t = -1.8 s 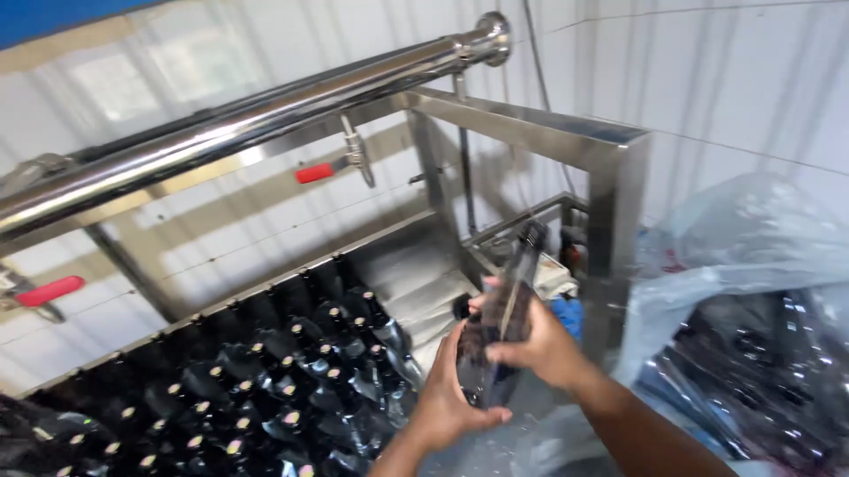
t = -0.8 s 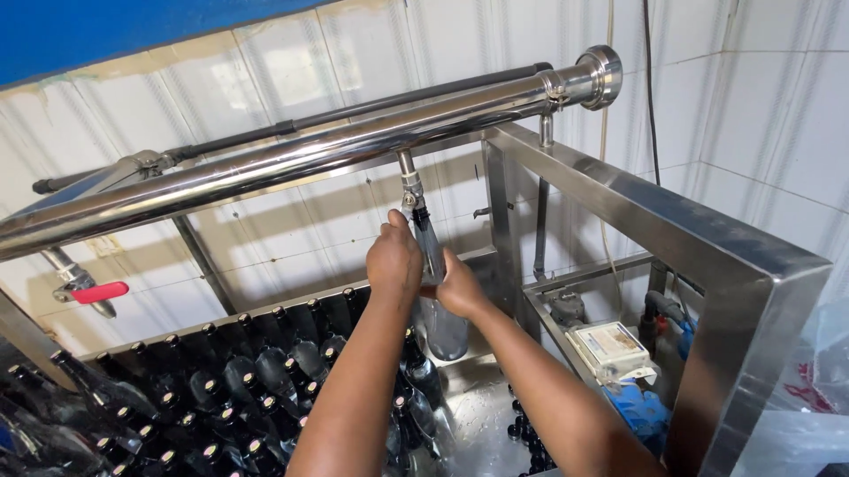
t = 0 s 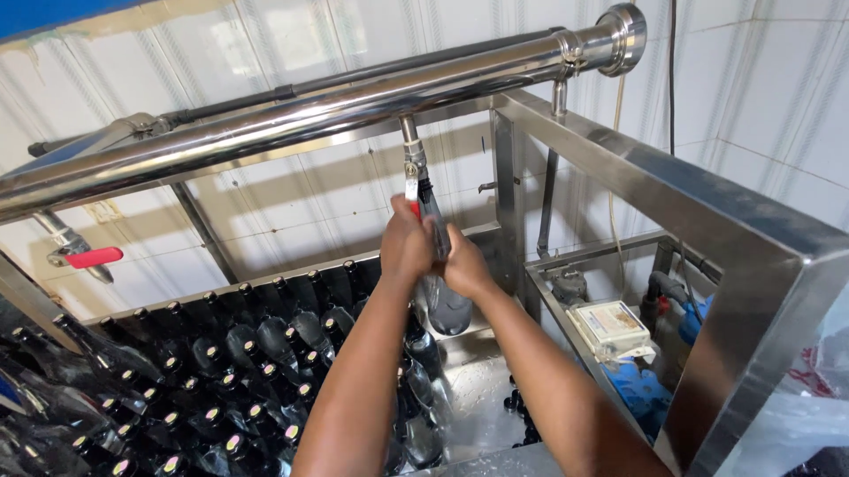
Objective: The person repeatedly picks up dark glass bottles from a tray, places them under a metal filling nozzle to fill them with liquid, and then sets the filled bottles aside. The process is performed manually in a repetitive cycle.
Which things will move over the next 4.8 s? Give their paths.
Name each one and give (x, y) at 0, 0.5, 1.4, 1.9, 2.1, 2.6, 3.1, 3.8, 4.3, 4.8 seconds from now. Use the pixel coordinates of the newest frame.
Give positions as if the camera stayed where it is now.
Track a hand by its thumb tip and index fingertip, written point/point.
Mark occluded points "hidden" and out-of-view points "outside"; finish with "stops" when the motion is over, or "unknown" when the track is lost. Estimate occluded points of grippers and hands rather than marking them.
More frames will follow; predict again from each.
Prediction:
left hand: (436, 215)/(411, 201) (472, 302)/(435, 256) (463, 303)/(441, 272) (455, 298)/(428, 256) (469, 318)/(428, 264) (457, 300)/(437, 263) (454, 287)/(433, 256) (411, 260)/(429, 252) (437, 266)/(431, 251) (451, 254)/(421, 242)
right hand: (422, 267)/(438, 247) (409, 261)/(444, 223) (419, 261)/(430, 236) (433, 242)/(450, 222) (430, 257)/(454, 223) (431, 260)/(454, 227) (429, 259)/(434, 240) (439, 257)/(455, 242) outside outside

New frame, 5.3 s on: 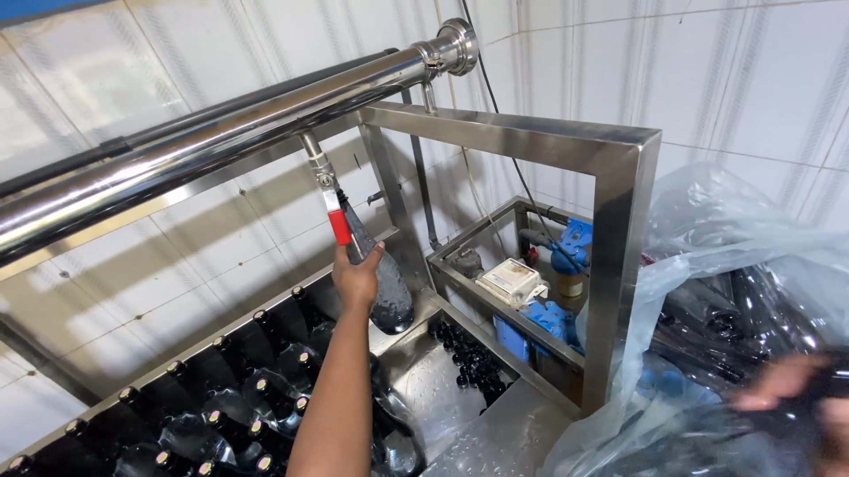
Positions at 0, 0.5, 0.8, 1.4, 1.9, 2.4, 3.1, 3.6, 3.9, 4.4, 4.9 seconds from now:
dark glass bottle: (378, 276) (366, 298) (341, 291) (359, 297) hidden hidden hidden hidden hidden hidden hidden
dark glass bottle: hidden (431, 271) (401, 268) (418, 258) (380, 242) (379, 238) (380, 273) (379, 273) (382, 273) (384, 274) hidden
dark glass bottle: hidden hidden hidden hidden hidden hidden hidden hidden (759, 369) (480, 345) (401, 296)
left hand: (387, 241)/(353, 238) (382, 265)/(352, 263) (359, 277)/(328, 270) (372, 270)/(343, 264) (354, 256)/(335, 254) (354, 233)/(352, 234) (361, 249)/(368, 231) (381, 235)/(374, 243) (380, 239)/(370, 248) (366, 257)/(369, 231) (377, 254)/(358, 223)

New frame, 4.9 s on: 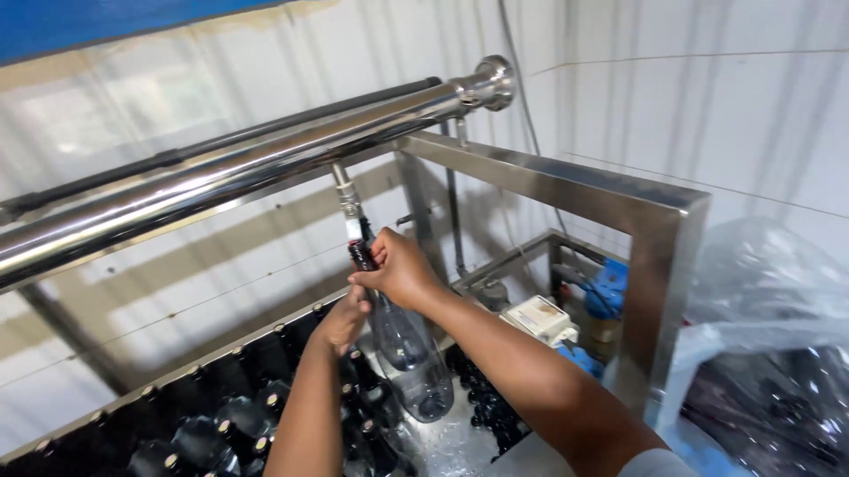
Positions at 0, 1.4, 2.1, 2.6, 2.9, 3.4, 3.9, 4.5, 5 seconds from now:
dark glass bottle: hidden (398, 305) (391, 308) (392, 308) (391, 309) (393, 308) (393, 308) (416, 304) (405, 300)
dark glass bottle: (403, 341) (396, 371) (377, 383) (379, 384) (363, 395) (368, 366) (359, 351) (353, 333) (345, 314)
left hand: (380, 297)/(370, 256) (394, 329)/(370, 296) (375, 346)/(352, 344) (385, 347)/(359, 335) (378, 339)/(346, 328) (371, 308)/(337, 303) (374, 303)/(341, 291) (371, 299)/(345, 283) (364, 297)/(337, 279)
right hand: (352, 282)/(374, 256) (355, 288)/(371, 274) (359, 288)/(367, 278) (356, 289)/(366, 279) (364, 286)/(374, 278) (361, 286)/(374, 278) (356, 286)/(362, 277) (385, 297)/(386, 282) (377, 294)/(379, 277)

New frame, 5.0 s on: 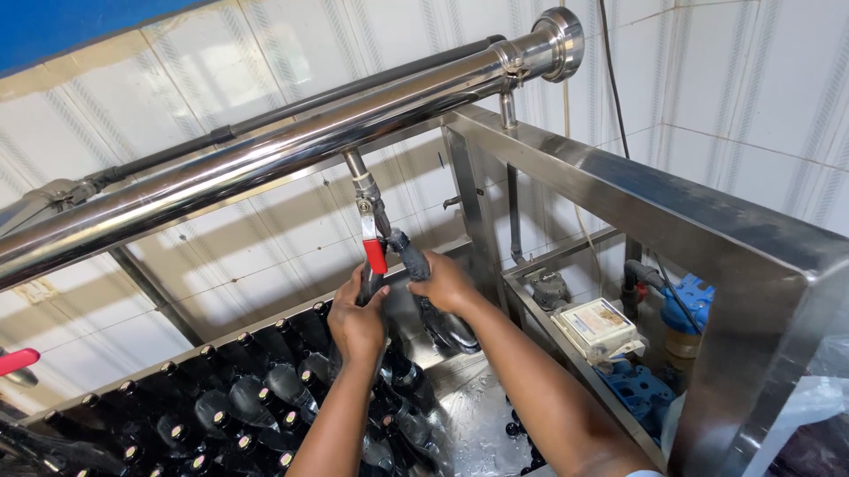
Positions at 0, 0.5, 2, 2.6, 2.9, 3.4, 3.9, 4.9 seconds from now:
dark glass bottle: (435, 295) (458, 301) (463, 301) (463, 301) (463, 301) hidden hidden hidden
dark glass bottle: (370, 305) (408, 291) (419, 307) (412, 307) (411, 311) (416, 320) (421, 299) (413, 311)
dark glass bottle: hidden hidden outside outside outside (463, 374) (434, 369) (447, 456)
left hand: (390, 289)/(365, 266) (414, 268)/(397, 259) (422, 269)/(426, 264) (420, 266)/(395, 281) (418, 292)/(400, 263) (387, 288)/(405, 252) (396, 281)/(402, 270) (459, 410)/(439, 400)
right hand: (404, 287)/(410, 267) (432, 289)/(435, 269) outside outside unknown

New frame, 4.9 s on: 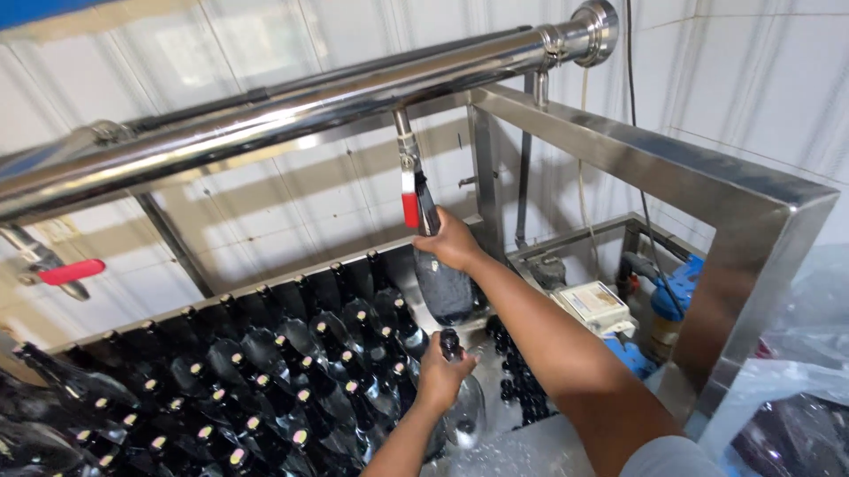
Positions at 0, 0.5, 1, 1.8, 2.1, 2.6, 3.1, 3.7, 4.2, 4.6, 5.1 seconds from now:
dark glass bottle: (439, 262) (439, 263) (438, 261) (437, 266) (436, 265) (436, 264) (436, 259) (470, 256) (454, 263) (496, 253) (498, 259)
dark glass bottle: (460, 395) (475, 415) (450, 358) (405, 315) (387, 306) (394, 290) (392, 283) (413, 277) (399, 275) (442, 252) (431, 255)
left hand: (474, 356)/(455, 346) (491, 410)/(456, 372) (448, 333)/(432, 330) (429, 287)/(393, 261) (413, 283)/(382, 252) (419, 266)/(389, 237) (419, 257)/(388, 230) (438, 249)/(405, 225) (418, 258)/(393, 226) (451, 230)/(431, 226) (441, 232)/(418, 225)
right hand: (410, 239)/(419, 221) (410, 240)/(418, 225) (406, 238)/(439, 204) (410, 240)/(428, 230) (411, 239)/(430, 222) (408, 238)/(422, 225) (403, 236)/(412, 220) (448, 244)/(458, 220) (429, 253)/(434, 226) (476, 241)/(488, 229) (483, 247)/(504, 235)

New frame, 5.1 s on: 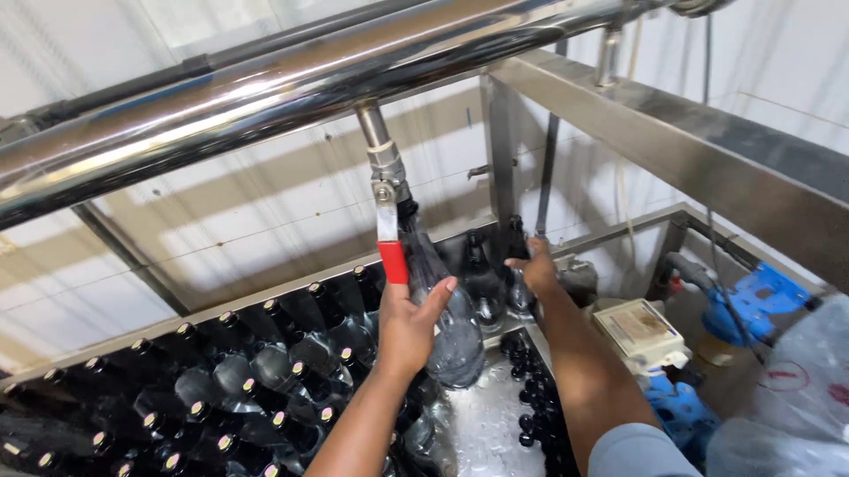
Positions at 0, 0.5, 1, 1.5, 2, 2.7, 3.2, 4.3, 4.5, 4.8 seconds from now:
dark glass bottle: (521, 272) (533, 313) stops
dark glass bottle: (442, 307) (437, 317) (429, 313) (446, 334) (460, 304) (456, 325) (455, 334) (439, 342) (440, 343) (441, 335)
dark glass bottle: hidden hidden outside outside (491, 443) (460, 429) (464, 420) outside outside outside
left hand: (456, 281)/(423, 262) (447, 276)/(422, 262) (438, 267)/(413, 267) (456, 298)/(424, 269) (433, 307)/(448, 285) (440, 320)/(434, 290) (445, 318)/(437, 284) outside/(479, 470) outside outside/(456, 472)
right hand: (504, 258)/(529, 241) outside/(543, 447) outside unknown

